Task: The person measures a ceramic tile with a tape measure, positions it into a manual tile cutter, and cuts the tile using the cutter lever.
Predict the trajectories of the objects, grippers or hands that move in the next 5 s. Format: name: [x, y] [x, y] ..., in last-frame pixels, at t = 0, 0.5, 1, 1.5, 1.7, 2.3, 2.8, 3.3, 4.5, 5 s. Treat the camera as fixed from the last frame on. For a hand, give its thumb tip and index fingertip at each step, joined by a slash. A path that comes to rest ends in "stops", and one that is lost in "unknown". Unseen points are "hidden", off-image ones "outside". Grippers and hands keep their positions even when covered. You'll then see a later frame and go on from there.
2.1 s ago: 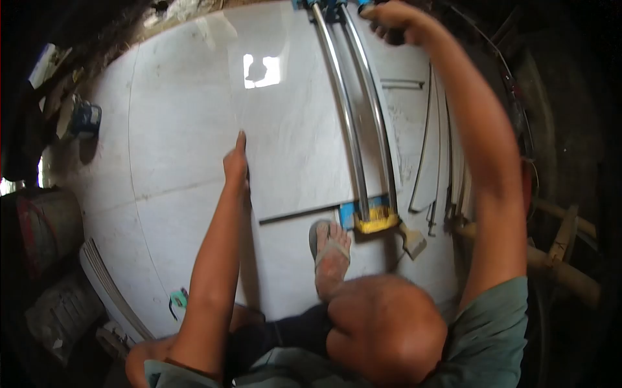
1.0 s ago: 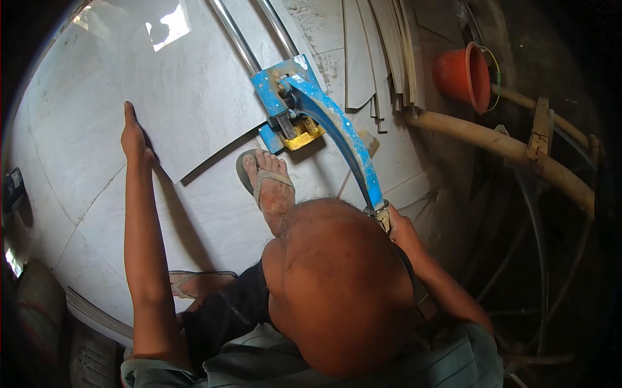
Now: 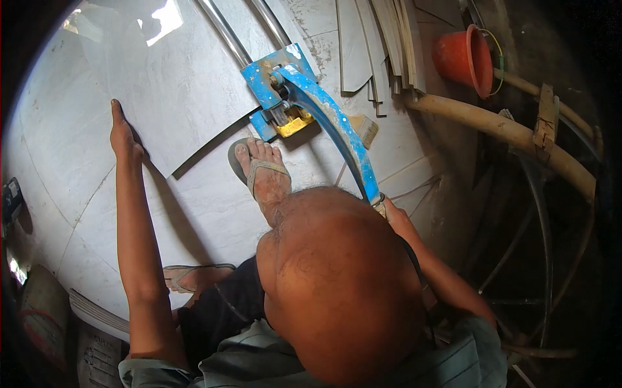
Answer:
blue tile cutter lever with sliding carriage: [336, 118] [334, 114] [334, 114] [334, 114] [334, 114] [334, 114] [333, 111] [332, 108] [329, 105] [324, 96]
right hand: [368, 225]/[374, 197] [310, 73]/[310, 82] [309, 69]/[308, 75] [310, 66]/[308, 73] [310, 68]/[307, 74] [349, 77]/[337, 85] [333, 133]/[326, 119] [332, 128]/[325, 120] [333, 132]/[324, 109] [327, 121]/[320, 96]

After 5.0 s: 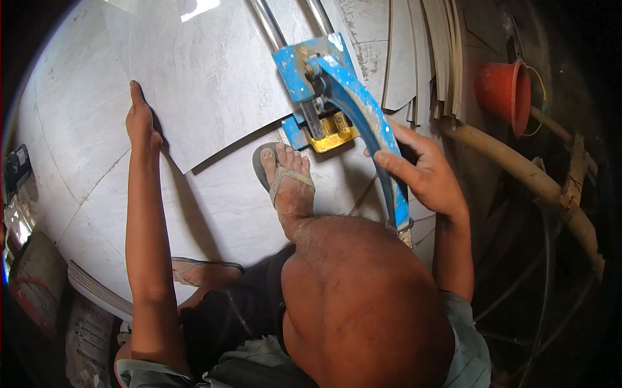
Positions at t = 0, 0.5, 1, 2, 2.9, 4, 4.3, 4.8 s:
large glossy white ceramic tile: [222, 45] [218, 53] [220, 52] [220, 59] [220, 59] [223, 61] [221, 71] [216, 61]
blue tile cutter lever with sliding carriage: [367, 114] [368, 77] [373, 122] [374, 128] [374, 129] [376, 121] [378, 120] [388, 128]
right hand: [376, 158]/[370, 121] [365, 93]/[350, 77] [382, 175]/[374, 151] [380, 180]/[371, 160] [379, 182]/[371, 154] [370, 144]/[362, 122] [369, 139]/[364, 125] [365, 137]/[365, 117]

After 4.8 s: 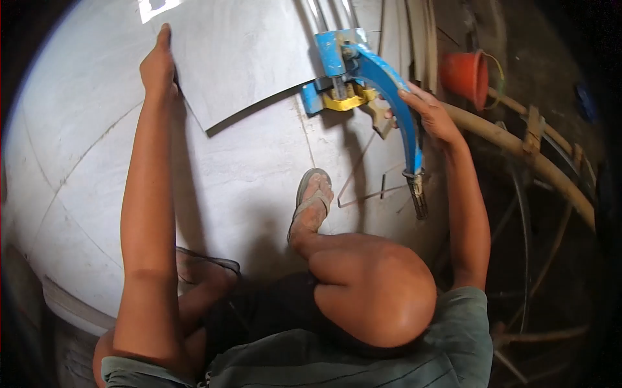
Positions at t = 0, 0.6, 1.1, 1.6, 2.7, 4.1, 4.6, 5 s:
large glossy white ceramic tile: [251, 24] [246, 33] [246, 44] [247, 49] [253, 41] outside outside outside
blue tile cutter lever with sliding carriage: [398, 91] [396, 97] [392, 89] [394, 93] [394, 102] [387, 97] [385, 98] [385, 70]
left hand: [165, 27]/[172, 43] [163, 61]/[165, 74] [171, 58]/[172, 75] [172, 56]/[178, 81] [173, 53]/[178, 78] [170, 55]/[176, 86] stops
right hand: [399, 88]/[387, 80] [424, 138]/[404, 121] [415, 156]/[401, 139] [414, 155]/[401, 137] [414, 190]/[410, 165] [417, 190]/[408, 184] [412, 195]/[405, 184] [415, 163]/[407, 159]

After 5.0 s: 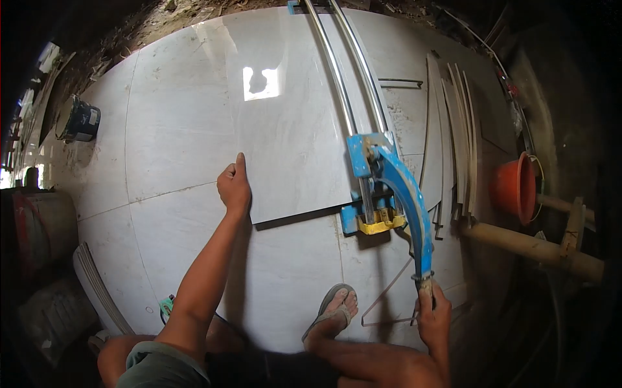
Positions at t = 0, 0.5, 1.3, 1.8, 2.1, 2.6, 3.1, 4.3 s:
large glossy white ceramic tile: [296, 105] [294, 100] [306, 99] [303, 101] [302, 100] [305, 105] [281, 105] [269, 122]
blue tile cutter lever with sliding carriage: [410, 196] [373, 50] outside outside outside outside stops
narrow white cut tile strip: hidden hidden hidden hidden hidden [386, 114] [442, 107] [96, 336]
left hand: [240, 155]/[239, 182] [239, 156]/[239, 182] [241, 155]/[238, 182] [240, 156]/[241, 182] [241, 153]/[240, 180] [241, 154]/[240, 180] [240, 156]/[241, 172] [151, 317]/[108, 276]
right hand: [424, 290]/[418, 285] [390, 99]/[394, 107] outside/[366, 11] [357, 5]/[370, 17] outside/[364, 6] [388, 126]/[395, 141] [462, 140]/[458, 158] [151, 272]/[125, 255]

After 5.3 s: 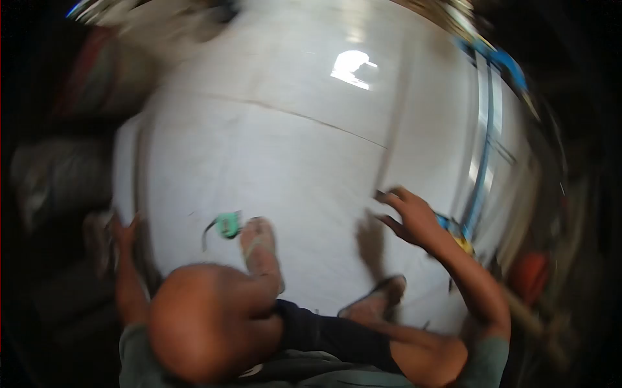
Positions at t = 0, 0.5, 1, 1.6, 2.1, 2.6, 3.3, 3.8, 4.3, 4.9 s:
large glossy white ceramic tile: [437, 131] [437, 131] [457, 133] [446, 121] [432, 110] [408, 111] outside [373, 90] [402, 163] [412, 133]
narrow white cut tile strip: [126, 179] [135, 162] [147, 147] stops
left hand: [140, 212]/[120, 205] [138, 189]/[123, 179] [399, 127]/[382, 127] [404, 102]/[384, 115] [391, 95]/[371, 109] [366, 95]/[344, 107] unknown
right hand: [384, 218]/[383, 200] [388, 239]/[393, 228] [432, 206]/[421, 208] [415, 195]/[401, 203] [451, 167]/[461, 170] [432, 159]/[428, 169] unknown

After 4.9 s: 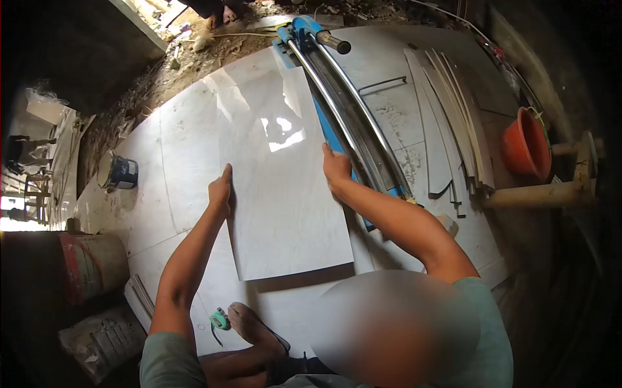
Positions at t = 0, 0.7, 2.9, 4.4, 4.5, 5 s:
large glossy white ceramic tile: [279, 165] [285, 153] hidden [333, 129] [334, 128] [340, 133]
left hand: [230, 165]/[234, 179] [236, 151]/[245, 161] unknown

